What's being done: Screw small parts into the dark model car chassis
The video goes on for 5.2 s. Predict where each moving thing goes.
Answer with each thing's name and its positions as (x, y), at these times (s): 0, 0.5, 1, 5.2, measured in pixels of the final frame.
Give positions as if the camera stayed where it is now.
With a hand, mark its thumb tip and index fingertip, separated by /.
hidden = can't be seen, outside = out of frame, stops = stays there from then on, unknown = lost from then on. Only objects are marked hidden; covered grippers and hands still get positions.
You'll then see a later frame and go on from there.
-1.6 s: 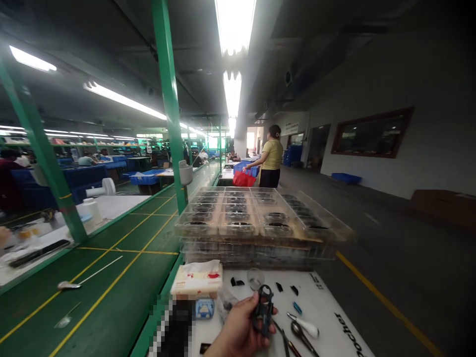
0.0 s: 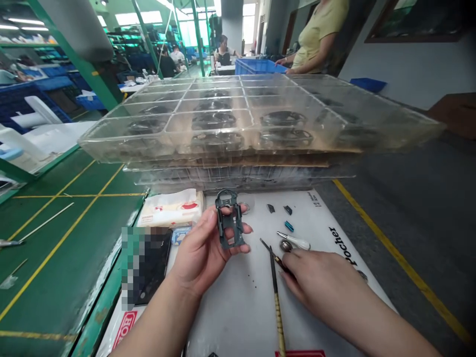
dark model car chassis: (229, 219) (233, 225) (237, 230) (255, 297)
red-handled scraper tool: (281, 265) (282, 261) (285, 239) (270, 273)
left hand: (219, 209)/(229, 213) (221, 214)/(231, 217) (225, 219)/(237, 222) unknown
right hand: (289, 266)/(289, 273) (290, 262)/(291, 271) (288, 251)/(272, 235) (303, 237)/(298, 243)

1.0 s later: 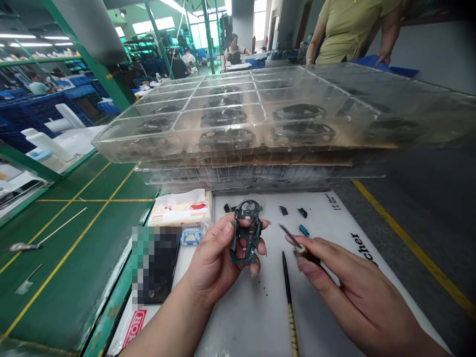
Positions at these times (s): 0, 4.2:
dark model car chassis: (246, 233) (266, 307)
red-handled scraper tool: (311, 257) (282, 281)
right hand: (305, 260)/(285, 241) (320, 244)/(314, 250)

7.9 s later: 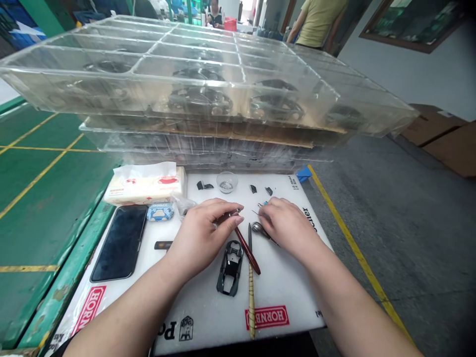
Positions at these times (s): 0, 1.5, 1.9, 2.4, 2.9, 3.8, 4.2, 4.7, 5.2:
white-handled driver tool: hidden hidden hidden hidden hidden (273, 203) (284, 205) (283, 205) (274, 211)
metal bulb-handled screwdriver: (227, 217) (239, 229) (239, 229) (239, 228) (238, 229) (223, 204) (227, 218) (231, 221) (235, 221)
thin metal tool bit: (256, 212) (253, 224) (254, 224) (258, 222) (254, 223) (238, 191) (251, 212) (252, 215) hidden
left hand: (240, 216)/(244, 211) (251, 232)/(256, 225) (251, 233)/(255, 225) (250, 233)/(254, 225) (251, 231)/(256, 224) (232, 204)/(235, 197) (238, 217)/(246, 215) (239, 220)/(248, 217) (241, 222)/(247, 217)
right hand: (263, 216)/(260, 220) (260, 223)/(257, 223) (259, 224)/(256, 222) (264, 221)/(261, 220) (258, 223)/(254, 220) (268, 208)/(270, 203) (285, 206)/(287, 194) (283, 209)/(290, 195) (274, 217)/(280, 205)

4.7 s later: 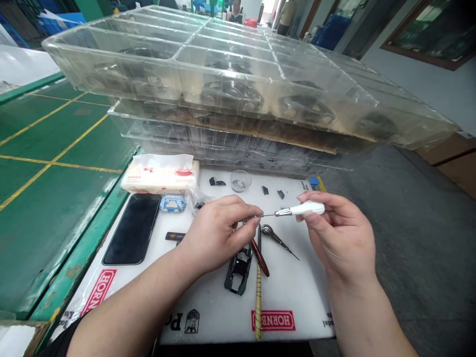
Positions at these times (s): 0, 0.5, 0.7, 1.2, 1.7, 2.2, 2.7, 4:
white-handled driver tool: (303, 208) (293, 213) (290, 214) (285, 221) (295, 218) (293, 213) (290, 214) (234, 170)
metal bulb-handled screwdriver: (247, 218) (249, 219) (248, 218) (253, 220) (247, 223) (247, 223) (247, 222) (258, 219)
left hand: (256, 218)/(264, 217) (257, 221)/(263, 217) (255, 220)/(259, 215) (254, 222)/(258, 218) (263, 227)/(266, 226) (260, 226)/(265, 225) (260, 227)/(265, 223) (257, 202)/(258, 195)
right hand: (303, 212)/(310, 199) (292, 219)/(300, 207) (286, 220)/(292, 209) (285, 218)/(276, 217) (285, 225)/(292, 208) (289, 221)/(304, 206) (287, 219)/(290, 200) (265, 227)/(257, 216)

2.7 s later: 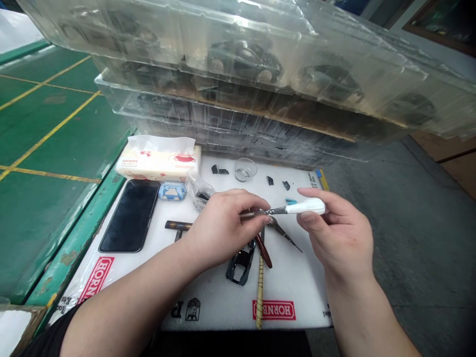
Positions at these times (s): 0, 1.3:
white-handled driver tool: (301, 206) (242, 155)
metal bulb-handled screwdriver: (253, 213) (267, 210)
left hand: (267, 218)/(273, 215) (269, 192)/(267, 184)
right hand: (298, 211)/(301, 191) (275, 219)/(265, 207)

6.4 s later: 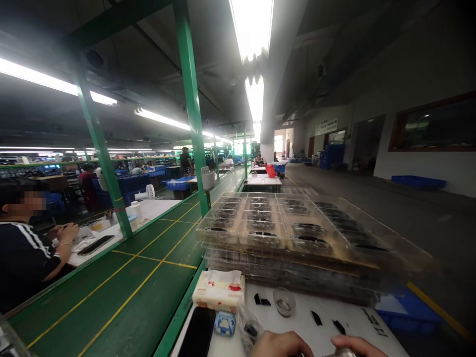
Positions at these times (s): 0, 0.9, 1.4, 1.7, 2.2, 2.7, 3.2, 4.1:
white-handled driver tool: hidden (324, 354) (335, 336) (330, 353) (331, 356) outside outside (299, 283)
metal bulb-handled screwdriver: (302, 328) (278, 297) (284, 337) (288, 342) (288, 341) (291, 347) (291, 346) (311, 319)
left hand: outside (284, 326)/(268, 279) (299, 343)/(296, 342) (296, 350)/(299, 354) (296, 347)/(299, 352) (299, 350)/(304, 356) (299, 348)/(303, 351) (320, 310)/(315, 317)

